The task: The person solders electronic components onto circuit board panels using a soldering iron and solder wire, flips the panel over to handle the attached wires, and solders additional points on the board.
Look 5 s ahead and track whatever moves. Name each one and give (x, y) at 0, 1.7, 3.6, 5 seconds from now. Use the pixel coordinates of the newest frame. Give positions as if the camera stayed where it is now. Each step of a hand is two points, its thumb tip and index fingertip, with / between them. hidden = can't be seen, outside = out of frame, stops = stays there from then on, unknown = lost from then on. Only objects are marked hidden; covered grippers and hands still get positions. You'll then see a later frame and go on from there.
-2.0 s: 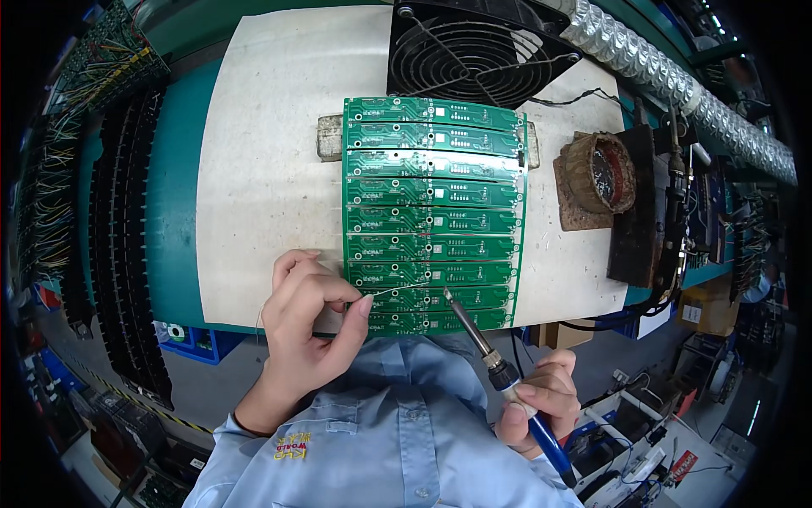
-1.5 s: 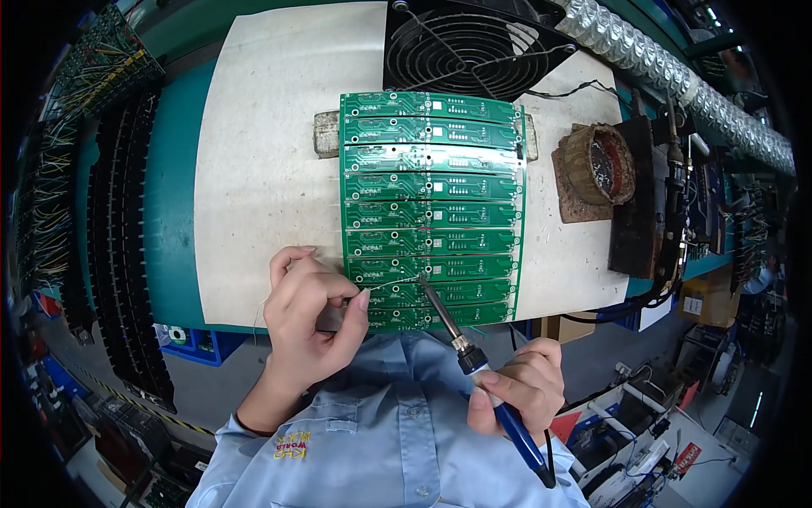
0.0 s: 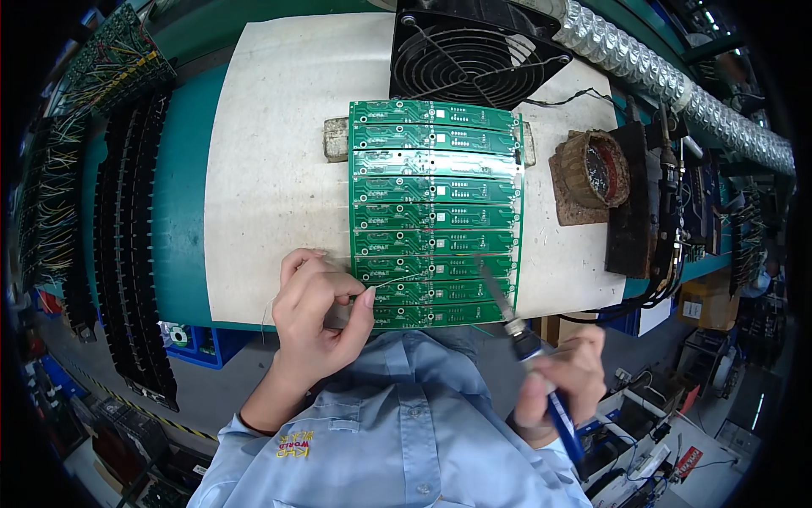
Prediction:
blue-handled soldering iron: (532, 354) (607, 276) (485, 362) hidden
right hand: (531, 363)/(538, 355) (597, 293)/(606, 278) (482, 373)/(484, 367) unknown

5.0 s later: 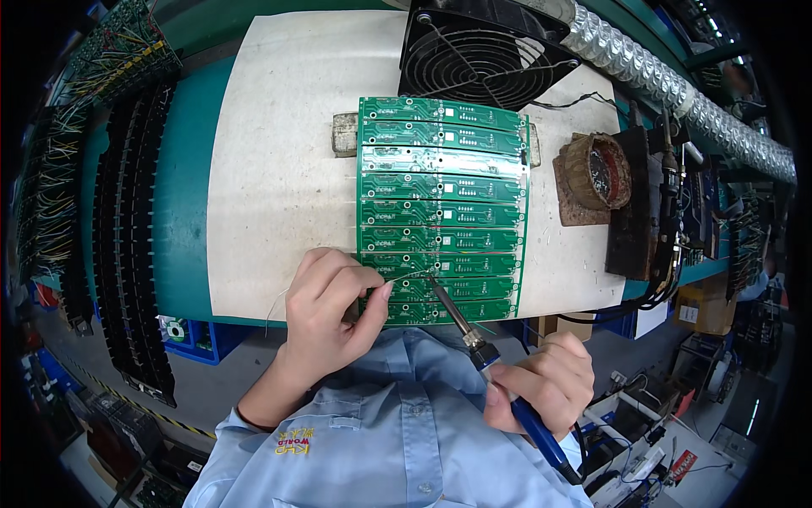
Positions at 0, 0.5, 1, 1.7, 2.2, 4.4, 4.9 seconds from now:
blue-handled soldering iron: hidden (479, 359) (612, 257) (487, 352) (481, 359) (593, 299) (506, 331)

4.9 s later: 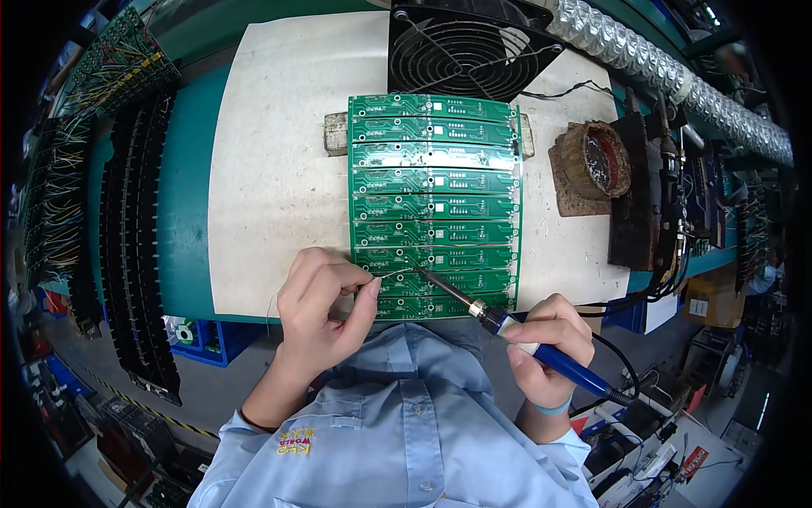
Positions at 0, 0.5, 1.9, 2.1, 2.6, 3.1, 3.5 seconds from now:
blue-handled soldering iron: (504, 325) (506, 322) (485, 343) (485, 343) (613, 253) (507, 374) (486, 367)
thin solder wire: (386, 276) (385, 275) (399, 270) (399, 270) (363, 258) (395, 300) (397, 298)
left hand: (373, 285)/(367, 286) (372, 285)/(366, 284) (384, 283)/(383, 277) (383, 281)/(382, 275) (358, 274)/(353, 267) (382, 306)/(378, 303) (384, 305)/(381, 301)
right hand: (533, 342)/(547, 310) (518, 344)/(521, 316) (491, 366)/(492, 348) (491, 366)/(494, 346) (597, 279)/(613, 266) (503, 385)/(524, 376) (473, 382)/(486, 371)

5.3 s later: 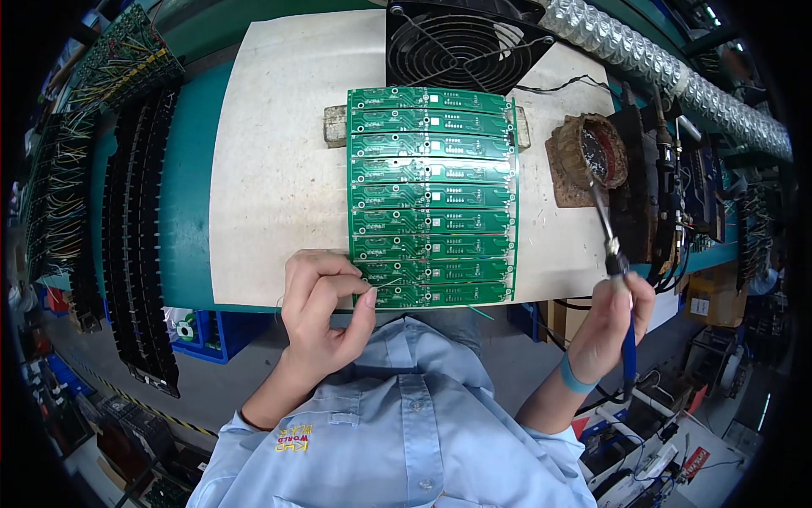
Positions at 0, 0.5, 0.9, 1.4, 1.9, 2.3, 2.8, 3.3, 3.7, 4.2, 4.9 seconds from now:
blue-handled soldering iron: (619, 276) (499, 337) (500, 337) (609, 262) (507, 346) (499, 336) (499, 340) (608, 233) (499, 368) (482, 363) (524, 355)
thin solder wire: (382, 286) (382, 286) (383, 286) (385, 285) (398, 289) (401, 285) (346, 282) (382, 284) (399, 288) (403, 286) (378, 278)
right hand: (614, 298)/(631, 268) (492, 359)/(494, 347) (495, 358)/(494, 346) (572, 283)/(593, 253) (512, 357)/(517, 343) (495, 355)/(496, 341) (496, 358)/(497, 345) (603, 266)/(620, 245) (503, 380)/(518, 364) (479, 383)/(491, 368) (492, 373)/(508, 360)

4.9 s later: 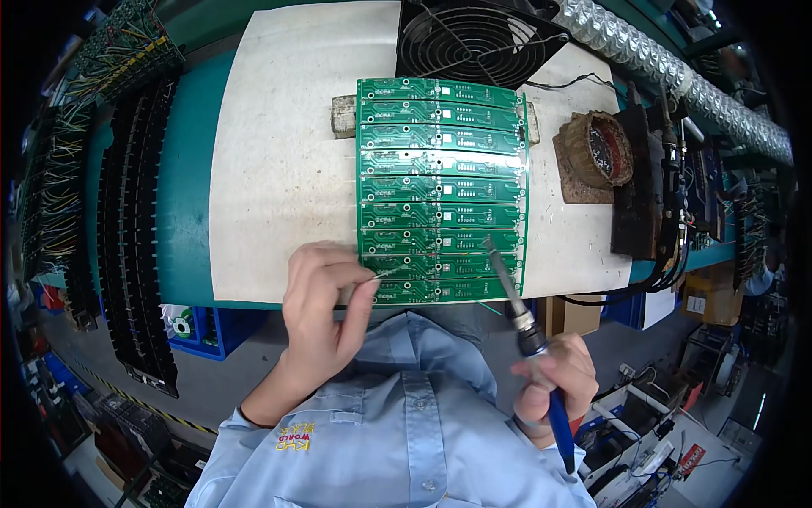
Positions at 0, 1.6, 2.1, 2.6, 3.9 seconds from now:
blue-handled soldering iron: (534, 352) (495, 355) (486, 346) (488, 341) (494, 349)
left hand: (371, 286)/(366, 282) (373, 260)/(387, 204) unknown
right hand: (502, 370)/(517, 357) (492, 375)/(483, 366) (486, 370)/(472, 367) (489, 370)/(479, 364) (486, 370)/(479, 366)

